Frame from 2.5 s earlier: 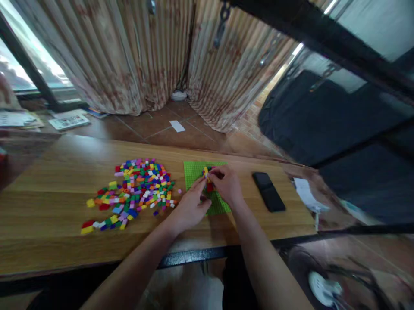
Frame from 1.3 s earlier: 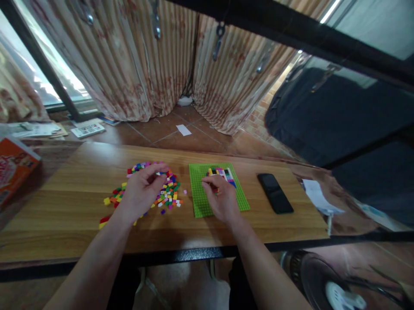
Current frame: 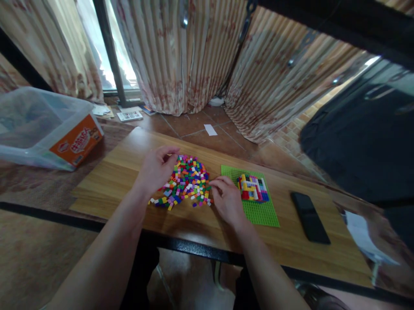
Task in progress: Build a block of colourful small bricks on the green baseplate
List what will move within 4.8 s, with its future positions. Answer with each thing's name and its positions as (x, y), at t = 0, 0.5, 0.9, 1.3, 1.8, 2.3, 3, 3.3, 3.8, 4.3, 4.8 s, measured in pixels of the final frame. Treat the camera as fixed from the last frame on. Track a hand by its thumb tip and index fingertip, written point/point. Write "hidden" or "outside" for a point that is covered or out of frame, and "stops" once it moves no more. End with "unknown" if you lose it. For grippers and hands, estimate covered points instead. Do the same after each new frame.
small red brick: hidden hidden hidden hidden (158, 188) (168, 182) (210, 185) (243, 179) (252, 181) stops
left hand: (177, 156)/(181, 151) (176, 155)/(179, 151) (170, 177)/(175, 176) (172, 173)/(177, 176) (159, 192)/(156, 192) (171, 187)/(167, 187) (210, 189)/(209, 190) (211, 186)/(210, 184) (210, 187)/(209, 189) stops
right hand: (212, 187)/(205, 187) (176, 205)/(172, 200) (194, 194)/(189, 193) (200, 189)/(195, 189) (202, 191)/(197, 190) (200, 189)/(196, 187) (211, 188)/(206, 187) (246, 180)/(242, 180) (252, 185)/(248, 183) (252, 185)/(247, 183) (257, 180)/(252, 178)

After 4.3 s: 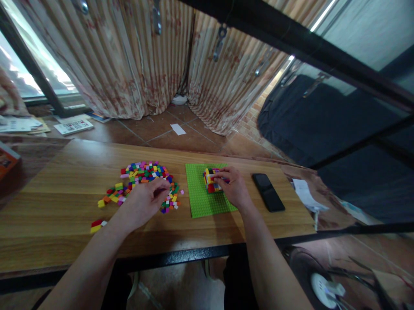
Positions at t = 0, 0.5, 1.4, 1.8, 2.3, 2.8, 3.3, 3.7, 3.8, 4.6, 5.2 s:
small green brick: hidden hidden hidden hidden hidden hidden hidden (112, 190) (114, 189) (125, 182) (170, 186)
left hand: (170, 191)/(170, 195) (170, 191)/(170, 194) (168, 190)/(169, 191) (160, 184)/(159, 182) (145, 174)/(145, 172) (140, 172)/(142, 171) (102, 183)/(102, 183) (109, 191)/(115, 194) (113, 193)/(120, 195) (129, 184)/(128, 195) (169, 191)/(170, 189)
right hand: (216, 178)/(211, 177) (218, 173)/(215, 172) (220, 169)/(224, 165) (243, 162)/(236, 165) (239, 163)/(233, 163) (180, 191)/(174, 187) (176, 195)/(169, 190) (172, 196)/(167, 192) (171, 195)/(166, 193) (172, 194)/(167, 193) (171, 190)/(168, 190)

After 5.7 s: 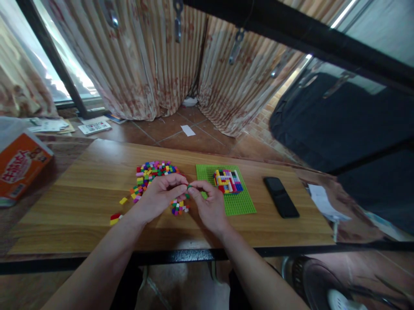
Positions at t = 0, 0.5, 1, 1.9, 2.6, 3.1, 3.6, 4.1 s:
small green brick: (189, 187) (204, 182) (226, 183) (227, 184) (229, 183) (233, 181) (230, 180) hidden
left hand: (191, 188)/(189, 189) (190, 187)/(187, 185) (189, 186)/(187, 183) (189, 185)/(186, 183) (188, 183)/(184, 182) (188, 183)/(185, 182) (188, 184)/(185, 182) (191, 186)/(188, 183)
right hand: (190, 189)/(187, 189) (207, 185)/(203, 184) (227, 185)/(225, 186) (229, 185)/(228, 187) (229, 183)/(230, 187) (234, 180)/(233, 183) (231, 181)/(231, 184) (236, 177)/(233, 180)

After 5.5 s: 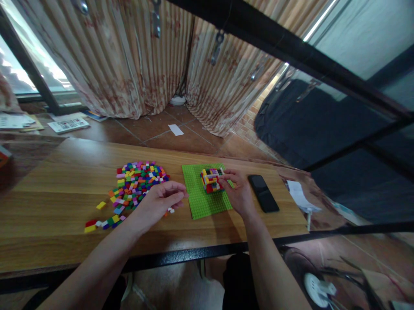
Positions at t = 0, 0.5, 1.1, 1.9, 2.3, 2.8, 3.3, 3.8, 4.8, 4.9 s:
small pink brick: (178, 193) (178, 193) (178, 193) (178, 193) (178, 193) (178, 193) (178, 193) (177, 193) (215, 183) (215, 182)
left hand: (188, 195)/(186, 192) (186, 195)/(185, 193) (187, 196)/(185, 194) (186, 198)/(184, 196) (184, 198)/(183, 197) (180, 193)/(179, 191) (158, 177)/(156, 174) (162, 179)/(159, 177) (164, 180)/(161, 178) (165, 180)/(160, 178)
right hand: (221, 178)/(219, 180) (215, 183)/(212, 183) (212, 185)/(210, 183) (213, 184)/(212, 183) (213, 184)/(210, 185) (214, 188)/(209, 186) (213, 182)/(207, 180) (179, 195)/(175, 196) (217, 185)/(212, 187) (217, 185)/(212, 187)

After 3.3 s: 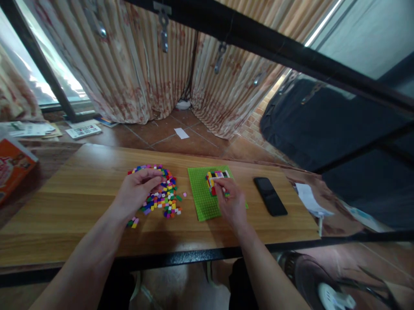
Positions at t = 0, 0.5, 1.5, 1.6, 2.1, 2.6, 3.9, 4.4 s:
small pink brick: (184, 195) (183, 195) (219, 186) (220, 185) (221, 184) (220, 186) (182, 204) (197, 197)
left hand: (165, 180)/(163, 176) (168, 181)/(166, 179) (171, 182)/(167, 180) (171, 182)/(167, 180) (171, 184)/(167, 181) (175, 185)/(170, 183) stops
right hand: (217, 185)/(211, 183) (184, 197)/(181, 198) (221, 188)/(217, 189) (222, 187)/(217, 189) (222, 187)/(220, 188) (222, 189)/(218, 193) (183, 204)/(179, 205) (197, 198)/(194, 198)

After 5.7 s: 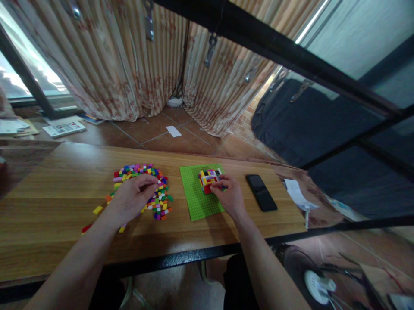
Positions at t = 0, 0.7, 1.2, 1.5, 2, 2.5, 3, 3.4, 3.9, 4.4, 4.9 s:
small dark green brick: (170, 198) (170, 198) (170, 198) (170, 198) (169, 197) (169, 193) (172, 194) (212, 185) stops
left hand: (161, 186)/(160, 186) (159, 184)/(157, 184) (153, 181)/(153, 181) (152, 180)/(152, 180) (152, 181)/(152, 182) (172, 194)/(171, 201) (172, 191)/(169, 200) (166, 187)/(165, 185) (166, 187)/(163, 185) stops
right hand: (212, 187)/(211, 187) (222, 177)/(219, 176) (171, 212)/(167, 213) (173, 207)/(168, 210) (172, 199)/(168, 201) (170, 196)/(165, 195) (173, 196)/(169, 197) (214, 187)/(209, 183) (216, 190)/(211, 189) stops

